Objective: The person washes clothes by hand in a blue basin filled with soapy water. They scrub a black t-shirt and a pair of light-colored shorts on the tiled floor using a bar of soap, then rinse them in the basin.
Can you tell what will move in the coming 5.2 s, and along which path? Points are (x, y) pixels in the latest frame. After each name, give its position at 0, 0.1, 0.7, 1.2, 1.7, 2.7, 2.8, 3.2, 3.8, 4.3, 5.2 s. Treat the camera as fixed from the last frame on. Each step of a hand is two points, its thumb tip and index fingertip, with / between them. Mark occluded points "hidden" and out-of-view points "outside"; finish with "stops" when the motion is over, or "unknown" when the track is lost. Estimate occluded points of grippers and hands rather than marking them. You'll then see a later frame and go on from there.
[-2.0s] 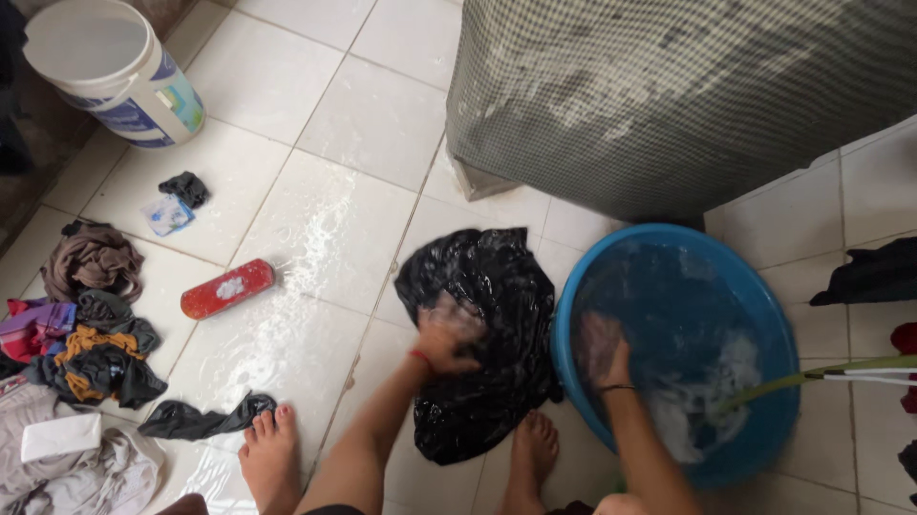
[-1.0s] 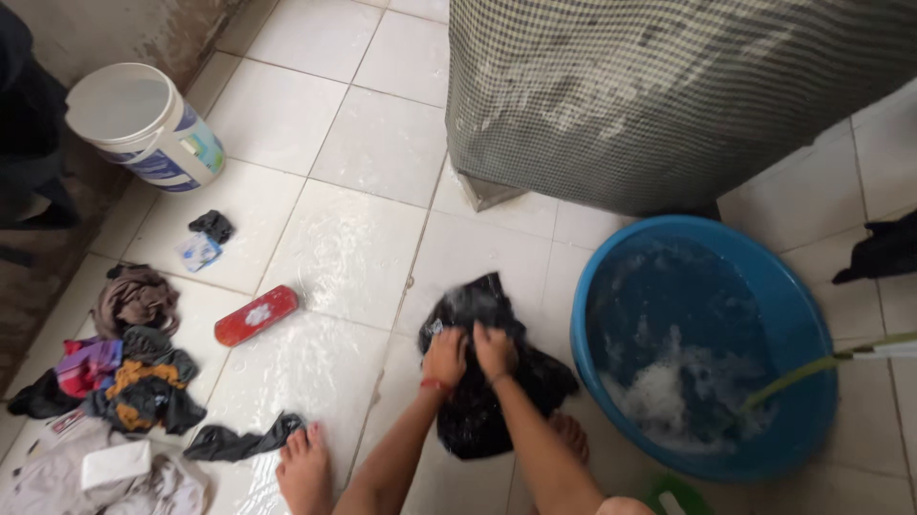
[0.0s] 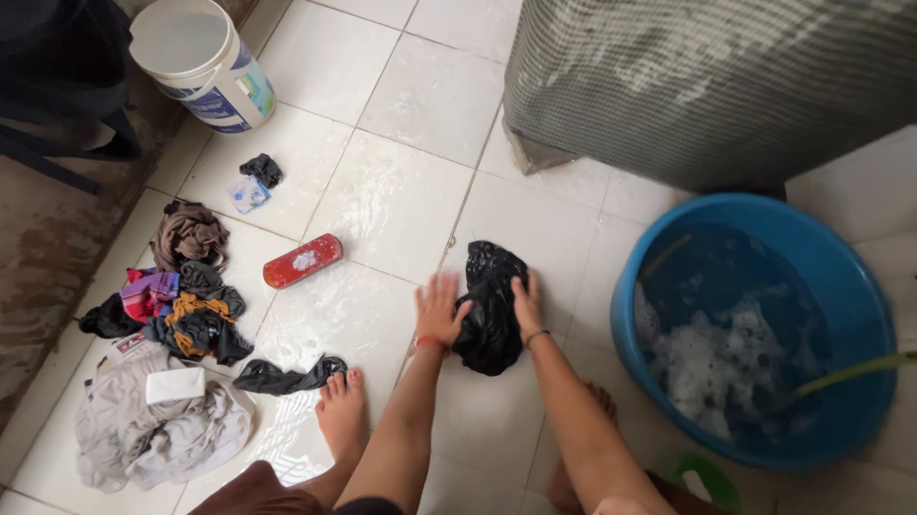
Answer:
black t-shirt: (490, 308) (487, 309) (466, 347) (467, 379) (471, 353) (705, 378) stops
light beige shorts: (126, 393) (126, 393) (126, 393) (126, 393) (126, 393) (126, 393) (126, 393) (126, 393) (126, 393) (126, 393) (46, 386)
white soap bar: (175, 385) (175, 385) (175, 385) (175, 385) (175, 385) (175, 385) (175, 385) (175, 385) (175, 385) (151, 411) (268, 366)
left hand: (467, 303)/(449, 274) (484, 284)/(470, 255) (465, 313)/(459, 293) (477, 389)/(469, 365) (470, 343)/(464, 333) (532, 301)/(525, 295) (537, 301)/(532, 296) (527, 281)/(527, 282) (416, 286)/(412, 285) (172, 369)/(159, 375) (27, 390)/(15, 395)
right hand: (515, 271)/(526, 264) (502, 265)/(503, 261) (477, 318)/(484, 306) (467, 406)/(481, 365) (466, 368)/(479, 335) outside outside outside (514, 280)/(512, 260) (310, 403)/(304, 388) (258, 365)/(246, 340)

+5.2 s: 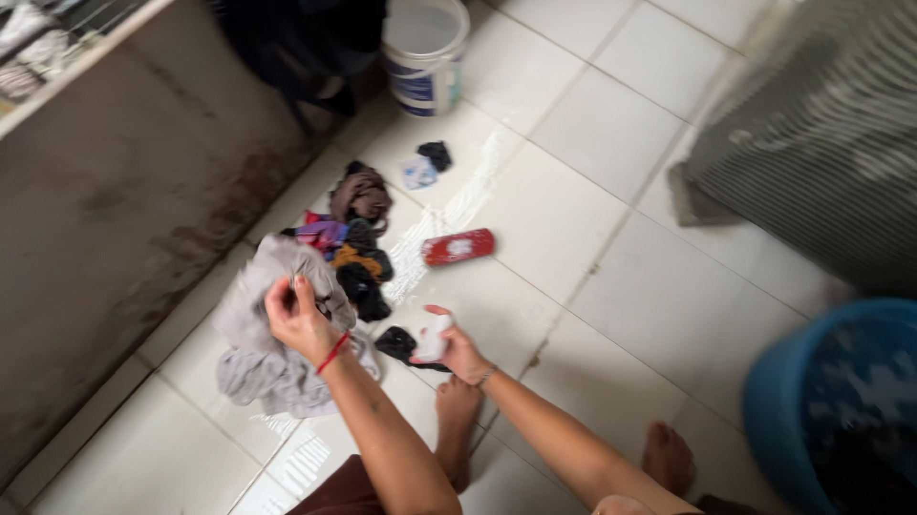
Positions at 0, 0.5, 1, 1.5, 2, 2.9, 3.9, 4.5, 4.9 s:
light beige shorts: (279, 286) (556, 311) (558, 316) (551, 321) (567, 341) (639, 218) (579, 315) stops
white soap bar: (433, 338) (645, 381) (626, 388) (611, 395) (632, 391) (753, 346) (618, 336) (649, 337) (608, 353)
left hand: (302, 284)/(291, 284) (506, 292)/(503, 283) (581, 378)/(568, 374) (547, 387)/(536, 362) (531, 373)/(535, 357) (567, 255)/(588, 248) (584, 391)/(563, 342) (583, 398)/(562, 345) (554, 412)/(576, 392)
right hand: (440, 333)/(430, 308) (644, 357)/(655, 352) (605, 392)/(607, 373) (591, 376)/(590, 376) (645, 346)/(641, 351) (750, 275)/(751, 290) (599, 348)/(601, 324) (634, 339)/(644, 325) (825, 370)/(817, 368)

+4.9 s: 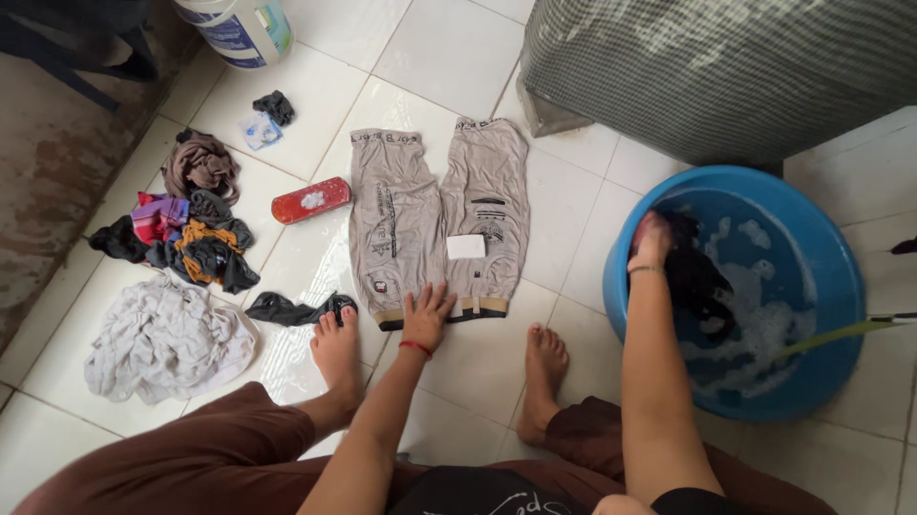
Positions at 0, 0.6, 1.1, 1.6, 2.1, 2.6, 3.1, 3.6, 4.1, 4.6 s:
white soap bar: (466, 246) (466, 246) (471, 231) (473, 173) (468, 168) (397, 184) (384, 243) (436, 252) (499, 126) (461, 245)
left hand: (437, 320)/(454, 295) (439, 275)/(441, 257) (446, 306)/(430, 262) (453, 301)/(414, 251) (450, 291)/(430, 251) (441, 309)/(454, 289) (442, 308)/(454, 290) (442, 310)/(453, 288) (440, 302)/(450, 280) (437, 302)/(444, 280)
right hand: (652, 212)/(647, 212) (483, 252)/(469, 256) (456, 254)/(454, 236) (468, 184)/(470, 163) (455, 177)/(456, 154) (394, 192)/(388, 167) (383, 243)/(367, 231) (429, 246)/(417, 230) (479, 129)/(487, 112) (446, 247)/(453, 225)

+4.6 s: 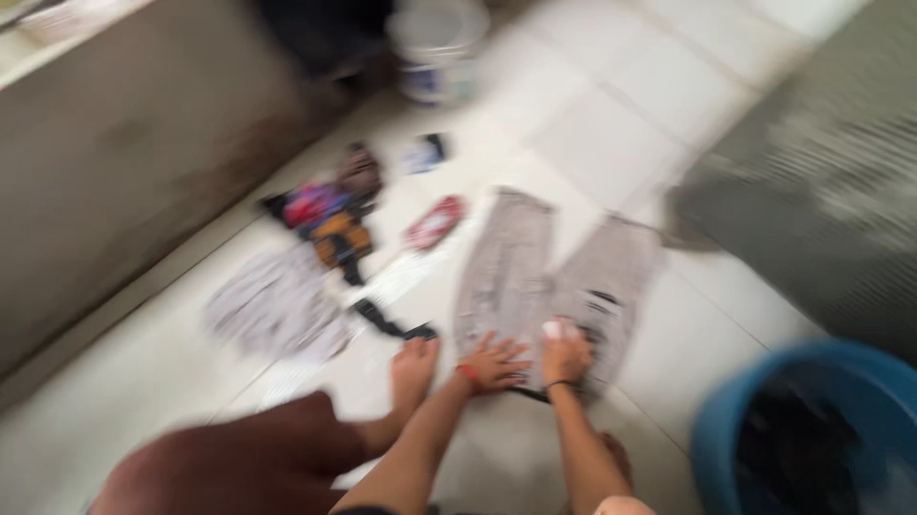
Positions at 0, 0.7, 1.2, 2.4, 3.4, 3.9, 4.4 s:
white soap bar: (553, 330) (290, 322) stops
red scrub brush: (434, 223) (434, 223) (456, 239) (631, 343) (656, 363) (565, 378) (642, 350)
left hand: (520, 382)/(533, 363) (445, 331)/(438, 307) (453, 274)/(435, 238) (544, 401)/(538, 338) (547, 404)/(542, 338) (545, 403)/(545, 337) (586, 383)/(596, 335)
right hand: (547, 332)/(560, 314) (408, 290)/(406, 274) (545, 402)/(546, 372) (608, 361)/(613, 345) (628, 360)/(631, 370) (592, 373)/(606, 370) (620, 362)/(643, 335)

